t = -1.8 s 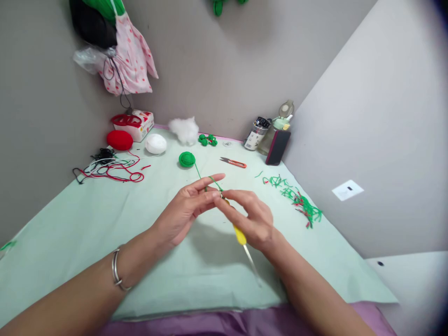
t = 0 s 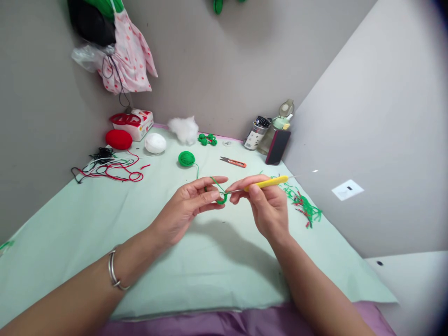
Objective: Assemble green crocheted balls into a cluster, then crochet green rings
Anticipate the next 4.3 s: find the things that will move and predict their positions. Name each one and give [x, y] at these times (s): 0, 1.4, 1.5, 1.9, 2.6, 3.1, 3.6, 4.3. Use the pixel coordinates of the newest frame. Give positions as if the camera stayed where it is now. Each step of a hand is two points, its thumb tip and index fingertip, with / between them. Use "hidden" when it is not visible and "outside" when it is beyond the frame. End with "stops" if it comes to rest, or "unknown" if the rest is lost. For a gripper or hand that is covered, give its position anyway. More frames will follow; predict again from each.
yellow-handled crochet hook: [269, 183] [273, 190] [272, 181] [261, 197] [247, 233] [254, 190] [271, 191] [268, 183]
left hand: [222, 192]/[228, 180] [220, 191]/[228, 181] [218, 191]/[227, 183] [226, 199]/[228, 179] [222, 192]/[227, 182] [228, 199]/[225, 174] [221, 190]/[224, 176] [222, 192]/[224, 176]
right hand: [250, 188]/[237, 189] [248, 188]/[240, 187] [252, 183]/[243, 185] [238, 195]/[229, 194] [232, 206]/[218, 205] [235, 192]/[226, 192] [245, 190]/[236, 187] [248, 187]/[236, 188]

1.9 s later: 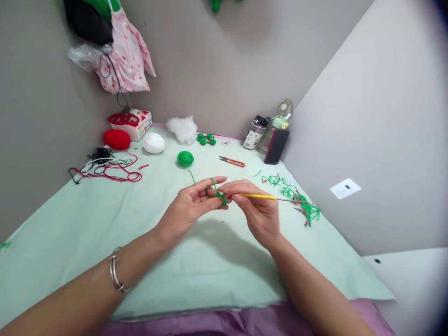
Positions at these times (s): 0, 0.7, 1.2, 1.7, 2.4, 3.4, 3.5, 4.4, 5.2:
yellow-handled crochet hook: [260, 196] [246, 232] [253, 189] [269, 190] [266, 182] [261, 208] [270, 191] [234, 229] [267, 191]
left hand: [225, 198]/[227, 178] [221, 191]/[226, 182] [226, 198]/[224, 173] [219, 190]/[223, 176] [221, 191]/[223, 175] [224, 193]/[227, 180] [220, 190]/[226, 179] stops
right hand: [237, 194]/[228, 193] [231, 206]/[217, 204] [234, 191]/[225, 192] [244, 189]/[235, 186] [247, 187]/[235, 188] [235, 198]/[226, 193] [245, 188]/[236, 186] [228, 207]/[214, 204] [243, 190]/[233, 186]

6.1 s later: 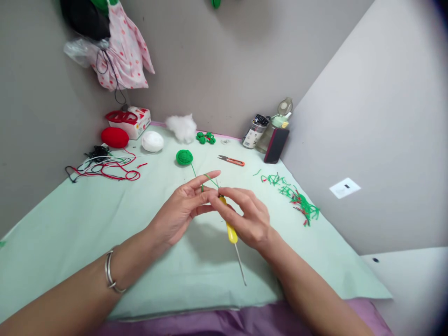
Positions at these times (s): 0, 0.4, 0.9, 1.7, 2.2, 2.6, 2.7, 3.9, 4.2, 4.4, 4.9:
yellow-handled crochet hook: [231, 231] [259, 183] [265, 186] [246, 218] [256, 188] [232, 231] [234, 231] [259, 188] [267, 183] stops
right hand: [227, 205]/[212, 202] [241, 186]/[231, 187] [242, 191]/[229, 190] [229, 198]/[218, 194] [237, 187]/[228, 187] [226, 205]/[211, 204] [226, 206]/[211, 205] [238, 188]/[229, 187] [249, 184]/[236, 186] [247, 186]/[234, 188] [245, 188]/[234, 191]

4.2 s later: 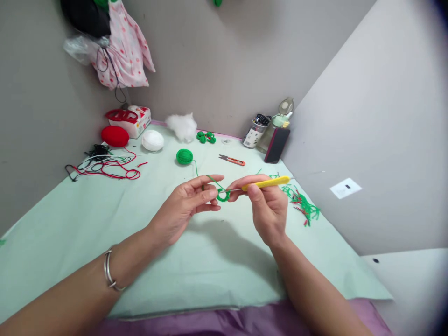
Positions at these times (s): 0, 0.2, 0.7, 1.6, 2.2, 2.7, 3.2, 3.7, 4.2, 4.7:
yellow-handled crochet hook: [270, 183] [269, 183] [267, 182] [251, 220] [260, 204] [260, 186] [244, 230] [262, 178] [270, 190] [266, 178]
right hand: [250, 184]/[238, 186] [249, 186]/[236, 188] [247, 188]/[235, 191] [229, 201]/[219, 194] [236, 196]/[225, 191] [239, 187]/[230, 186] [232, 203]/[217, 202] [244, 185]/[233, 187] [245, 188]/[236, 185] [251, 179]/[244, 183]

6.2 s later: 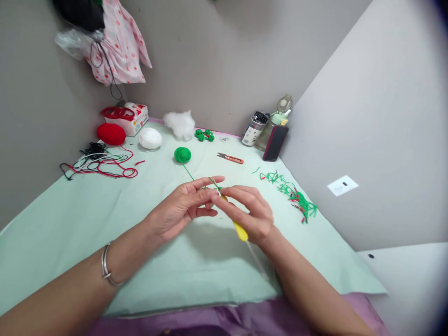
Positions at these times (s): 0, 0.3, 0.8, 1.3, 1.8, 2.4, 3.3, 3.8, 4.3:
yellow-handled crochet hook: [239, 230] [260, 174] [269, 185] [262, 181] [250, 221] [259, 206] [256, 177] [234, 229] [243, 218]
right hand: [226, 205]/[213, 204] [244, 181]/[233, 184] [244, 183]/[235, 182] [241, 184]/[232, 184] [230, 199]/[218, 196] [232, 195]/[223, 189] [244, 182]/[234, 189] [226, 204]/[210, 204] [227, 197]/[217, 192]

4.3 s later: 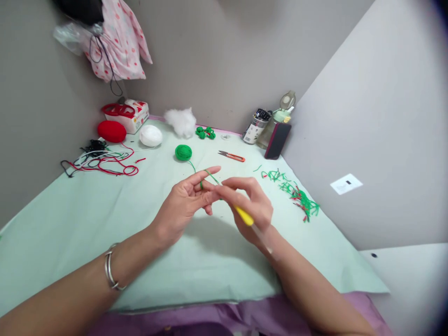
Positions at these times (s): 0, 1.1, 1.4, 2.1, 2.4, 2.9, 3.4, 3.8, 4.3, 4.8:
yellow-handled crochet hook: [244, 216] [233, 227] [266, 174] [260, 190] [243, 218] [262, 171] [261, 174] [266, 174] [269, 184] [240, 234]
left hand: [222, 191]/[221, 169] [220, 187]/[223, 173] [220, 187]/[222, 169] [222, 191]/[222, 168] [218, 186]/[224, 175] [214, 188]/[222, 180] [221, 191]/[224, 178] [220, 189]/[221, 176] [218, 188]/[218, 175] [217, 188]/[215, 175]
right hand: [228, 195]/[218, 189] [227, 201]/[213, 200] [247, 178]/[235, 181] [232, 190]/[222, 185] [227, 197]/[214, 192] [247, 173]/[238, 178] [244, 177]/[233, 180] [248, 178]/[236, 181] [243, 186]/[232, 185] [224, 202]/[213, 205]

